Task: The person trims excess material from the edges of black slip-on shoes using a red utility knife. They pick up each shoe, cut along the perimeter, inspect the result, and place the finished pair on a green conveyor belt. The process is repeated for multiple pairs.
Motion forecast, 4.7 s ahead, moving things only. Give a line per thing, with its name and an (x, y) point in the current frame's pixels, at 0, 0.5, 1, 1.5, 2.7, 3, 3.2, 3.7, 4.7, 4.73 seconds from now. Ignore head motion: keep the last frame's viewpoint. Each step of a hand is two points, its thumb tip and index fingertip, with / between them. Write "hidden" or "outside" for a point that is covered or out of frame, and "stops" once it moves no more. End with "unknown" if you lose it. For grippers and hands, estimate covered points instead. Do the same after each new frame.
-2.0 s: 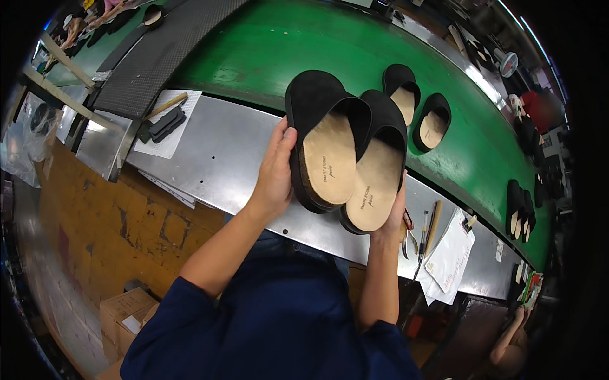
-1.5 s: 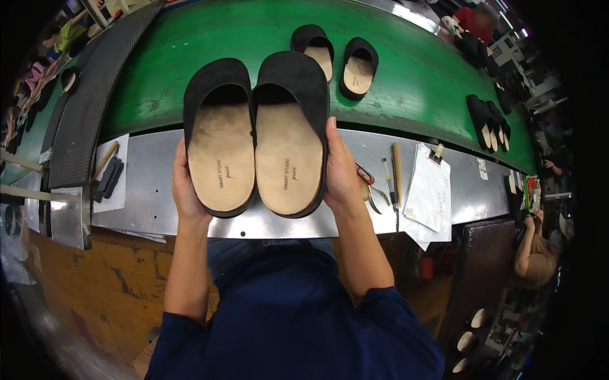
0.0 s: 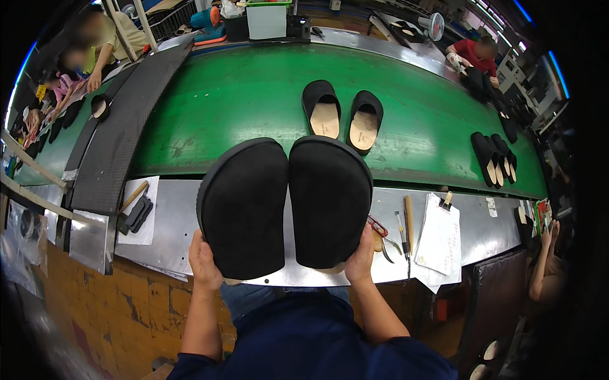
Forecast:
black slip-on shoe: (244, 209) (262, 209) stops
black slip-on shoe: (329, 203) (318, 235) (326, 245) (308, 246) (298, 226) (300, 226) (300, 226) (299, 227) (317, 228) (317, 228)
left hand: (202, 238)/(216, 226) (311, 234)/(305, 192) (325, 253)/(323, 223) (315, 216)/(292, 171) (292, 218)/(285, 198) (294, 216)/(288, 197) (292, 216)/(287, 199) (293, 217)/(288, 199) (305, 222)/(293, 200) (305, 222)/(292, 200)
right hand: (366, 224)/(344, 210) (330, 235)/(304, 225) (329, 245)/(307, 236) (325, 252)/(301, 248) (447, 243)/(449, 237) (447, 246)/(451, 240) (449, 249)/(453, 242) (452, 247)/(454, 242) (372, 219)/(375, 217) (346, 218)/(349, 216)

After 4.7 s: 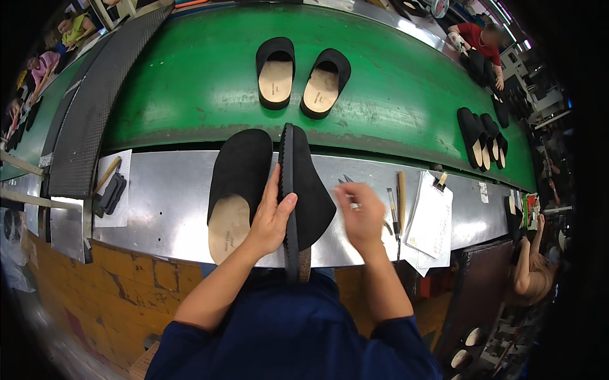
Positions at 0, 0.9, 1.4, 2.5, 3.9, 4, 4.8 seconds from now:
black slip-on shoe: (236, 193) (236, 193) (245, 191) (493, 284) stops
black slip-on shoe: (304, 199) (303, 196) (291, 184) (483, 313) stops
black slip-on shoe: (275, 73) (275, 73) (275, 73) (266, 61) (263, 192) (261, 194) (260, 199)
black slip-on shoe: (325, 83) (325, 83) (325, 83) (325, 83) (312, 182) stops
left hand: (291, 194)/(277, 168) (271, 226)/(269, 201) (226, 217)/(214, 198) (264, 76)/(248, 71) (253, 221)/(232, 196) (249, 218)/(227, 193) (252, 211)/(233, 189)
right hand: (337, 191)/(341, 189) (308, 224)/(313, 232) (253, 210)/(273, 213) (453, 225)/(466, 216) (324, 218)/(322, 209) (338, 210)/(339, 204) (350, 206)/(354, 189)

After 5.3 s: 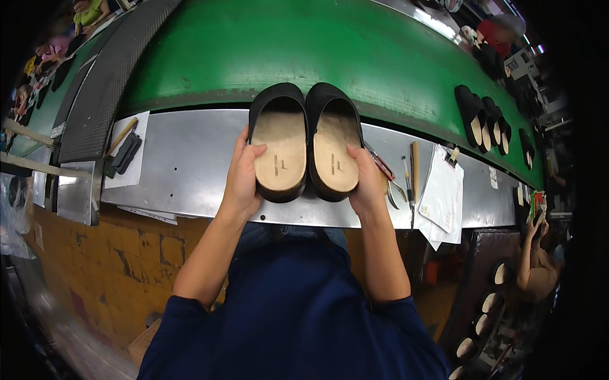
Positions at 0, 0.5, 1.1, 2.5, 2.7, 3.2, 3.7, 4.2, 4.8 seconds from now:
black slip-on shoe: (279, 142) (281, 127) (266, 163) hidden hidden (260, 161) (267, 155) (483, 208) (496, 240)
black slip-on shoe: (334, 142) (356, 129) (338, 166) (342, 174) (339, 178) (312, 157) (316, 140) (504, 220) (500, 264)
left hand: (263, 145)/(259, 123) (255, 137)/(245, 99) (228, 136)/(268, 138) unknown
right hand: (351, 145)/(340, 141) (372, 149)/(369, 120) (383, 167)/(350, 152) (349, 170)/(324, 158) (349, 170)/(321, 159) (343, 148)/(359, 137) (304, 158)/(309, 161) (497, 227)/(495, 233) (474, 154)/(476, 153)

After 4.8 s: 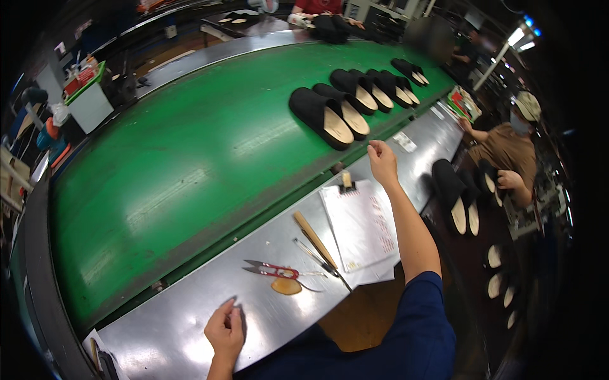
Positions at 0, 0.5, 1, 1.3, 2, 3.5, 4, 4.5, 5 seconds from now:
black slip-on shoe: (321, 118) (313, 117) (239, 157) (162, 278) (156, 326) (179, 334) (177, 336) (173, 338) (144, 325)
black slip-on shoe: (344, 110) (335, 105) (284, 155) (182, 253) (194, 313) (215, 313) (227, 298) (228, 305) (184, 312)
left hand: (235, 310)/(232, 302) (243, 316)/(237, 308) (237, 306)/(226, 294) (184, 336)/(168, 311) (172, 355)/(160, 327) (153, 338)/(160, 316) (155, 341)/(161, 321) (148, 347)/(157, 324) (140, 370)/(132, 337)
right hand: (369, 148)/(371, 144) (338, 115)/(345, 112) (269, 141)/(278, 144) (205, 258)/(215, 256) (222, 284)/(204, 283) (245, 272)/(222, 278) (248, 284)/(230, 280) (233, 312)/(224, 285) (251, 296)/(225, 281)

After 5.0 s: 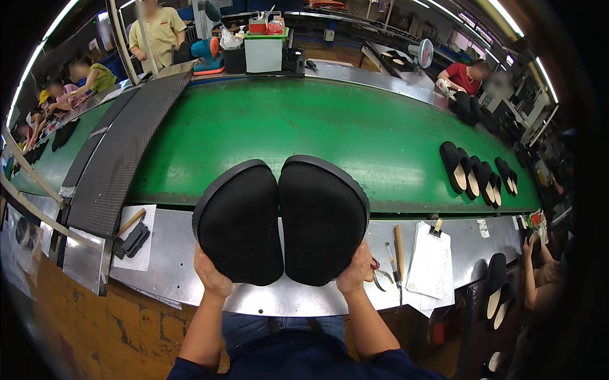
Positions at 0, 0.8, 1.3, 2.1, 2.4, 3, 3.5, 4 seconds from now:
black slip-on shoe: (239, 223) (255, 225) (224, 248) stops
black slip-on shoe: (322, 220) (325, 216) (289, 220) (296, 226) (304, 235) (303, 244) (297, 244) (266, 233)
red thread snips: (368, 257) (368, 257) (368, 257) (377, 231) (407, 216) (380, 240) (381, 265) (355, 256)
left hand: (199, 253)/(212, 227) (217, 258)/(228, 234) (208, 242)/(181, 218) (320, 220)/(292, 174) (330, 245)/(311, 180) (332, 254)/(317, 199) (313, 255)/(298, 201) (251, 217)/(237, 175)
right hand: (362, 245)/(339, 231) (352, 252)/(337, 231) (331, 237)/(320, 231) (379, 225)/(381, 213) (394, 231)/(395, 201) (342, 241)/(349, 228) (350, 264)/(358, 255) (335, 250)/(340, 247)

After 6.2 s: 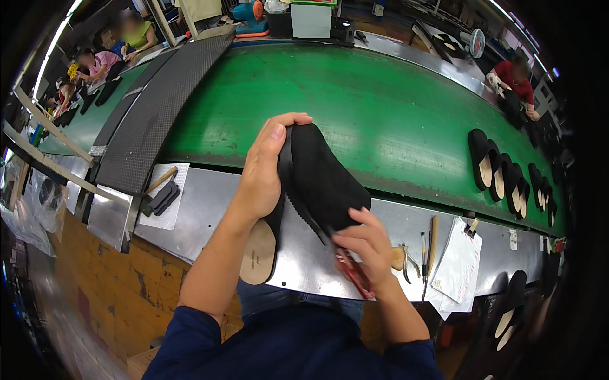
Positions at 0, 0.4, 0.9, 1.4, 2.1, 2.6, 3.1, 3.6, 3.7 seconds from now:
black slip-on shoe: (262, 237) (262, 237) (262, 237) (263, 210) (292, 165) (275, 175) (240, 222) (205, 181) (149, 97)
black slip-on shoe: (322, 182) (311, 177) (336, 167) (344, 167) (343, 167) (327, 175) (295, 205) (263, 159) (202, 68)
red thread snips: (350, 269) (393, 253) stops
left hand: (272, 125)/(304, 122) (273, 132)/(286, 109) (236, 180)/(216, 159) (241, 217)/(238, 201) (226, 174)/(236, 151) (235, 176)/(235, 157) (248, 206)/(274, 200) (192, 151)/(216, 139) (153, 106)/(172, 88)
right hand: (335, 240)/(335, 232) (399, 252)/(405, 236) (353, 179)/(336, 173) (362, 176)/(341, 169) (377, 180)/(352, 163) (358, 175)/(342, 165) (323, 196)/(305, 199) (341, 190)/(339, 199) (337, 189)/(337, 198)

